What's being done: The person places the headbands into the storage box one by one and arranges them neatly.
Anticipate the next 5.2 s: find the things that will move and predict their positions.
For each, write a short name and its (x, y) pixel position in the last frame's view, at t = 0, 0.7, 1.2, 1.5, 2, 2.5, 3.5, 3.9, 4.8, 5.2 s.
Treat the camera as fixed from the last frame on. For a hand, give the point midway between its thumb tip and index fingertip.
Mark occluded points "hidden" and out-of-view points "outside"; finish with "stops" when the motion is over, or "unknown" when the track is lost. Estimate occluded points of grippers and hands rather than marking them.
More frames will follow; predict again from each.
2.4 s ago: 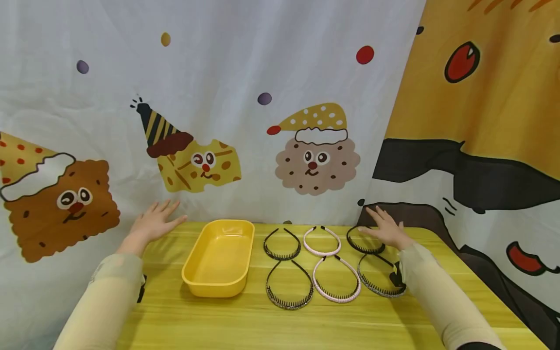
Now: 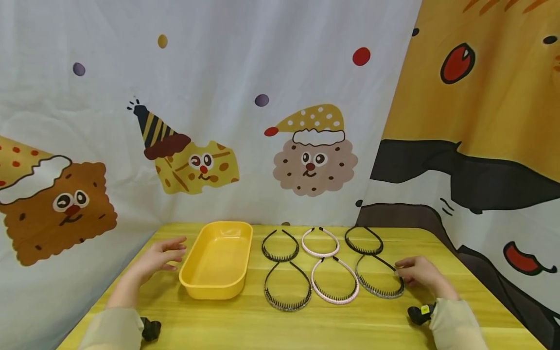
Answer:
black and silver toothed headband: (380, 277) (379, 277) (380, 277) (381, 278) (385, 278) (382, 275) (381, 267) (380, 261) (371, 254) (363, 253)
right hand: (399, 271) (397, 272) (398, 272) (398, 271) (399, 269) (399, 264) (400, 258) (400, 252) (389, 245) (381, 243)

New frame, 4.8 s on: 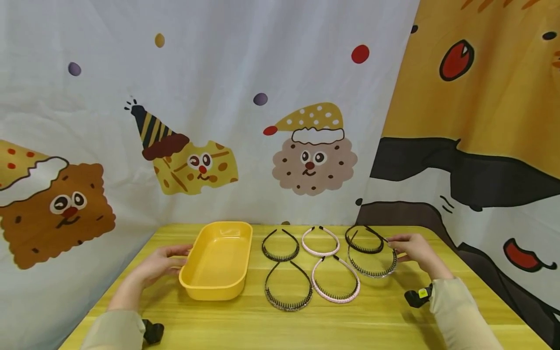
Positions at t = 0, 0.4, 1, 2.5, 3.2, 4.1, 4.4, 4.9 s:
black and silver toothed headband: (372, 253) (364, 252) (354, 250) (329, 246) (319, 245) (307, 243) (301, 242) (294, 242)
right hand: (390, 243) (381, 242) (372, 241) (346, 236) (336, 234) (324, 231) (319, 231) (311, 230)

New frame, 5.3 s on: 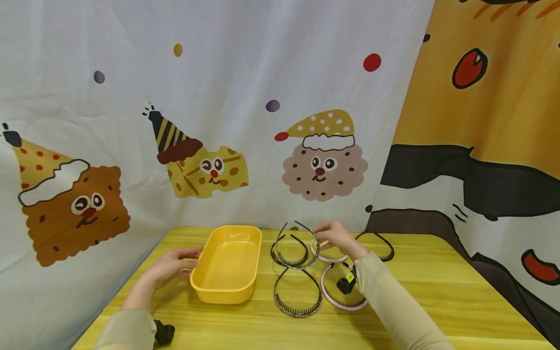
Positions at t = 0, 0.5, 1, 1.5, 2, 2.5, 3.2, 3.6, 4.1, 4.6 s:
black and silver toothed headband: (297, 246) (290, 243) (281, 240) (272, 239) (264, 240) (254, 238) (244, 240) (238, 242) (235, 246) (233, 249)
right hand: (315, 234) (307, 231) (298, 229) (288, 227) (280, 227) (271, 226) (262, 229) (256, 231) (252, 236) (251, 240)

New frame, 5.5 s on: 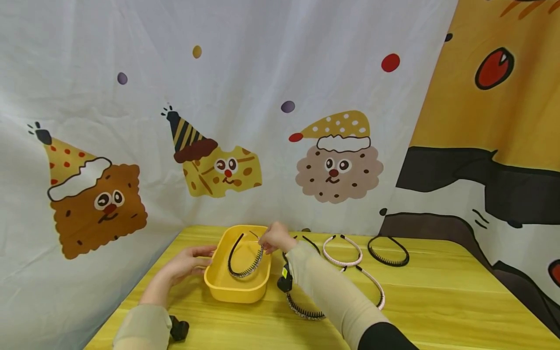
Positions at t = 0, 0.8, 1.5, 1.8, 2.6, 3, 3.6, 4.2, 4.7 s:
right hand: (260, 245) (263, 247) (263, 244) (267, 240) (290, 236) (309, 237) (347, 246) (381, 272) (385, 277)

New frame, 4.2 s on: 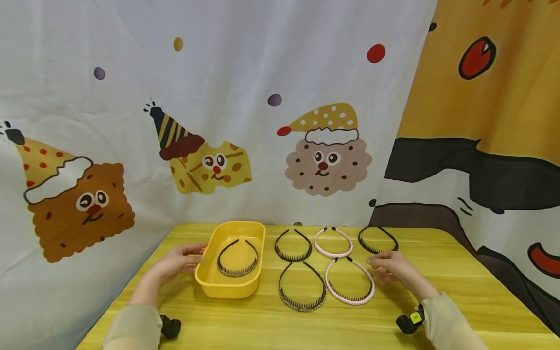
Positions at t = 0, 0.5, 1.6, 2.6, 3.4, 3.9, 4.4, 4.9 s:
right hand: (370, 262) (374, 268) (371, 278) (371, 280) (376, 279) (377, 276) (378, 272) (376, 271)

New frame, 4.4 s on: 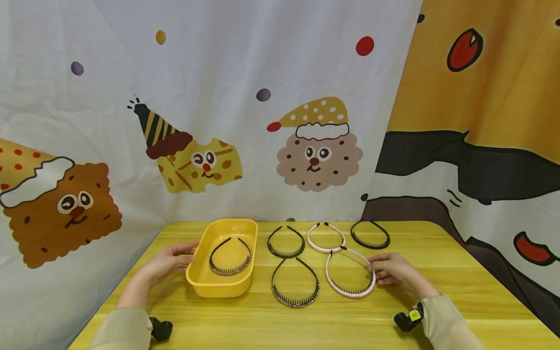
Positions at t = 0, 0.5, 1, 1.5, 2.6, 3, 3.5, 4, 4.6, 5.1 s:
pink toothed headband: (351, 272) (349, 273) (348, 271) (346, 269) (340, 256) (335, 254) (328, 252) (319, 252) (308, 249) (293, 246)
right hand: (370, 266) (368, 265) (367, 264) (366, 261) (361, 248) (356, 246) (349, 244) (339, 242) (328, 241) (312, 239)

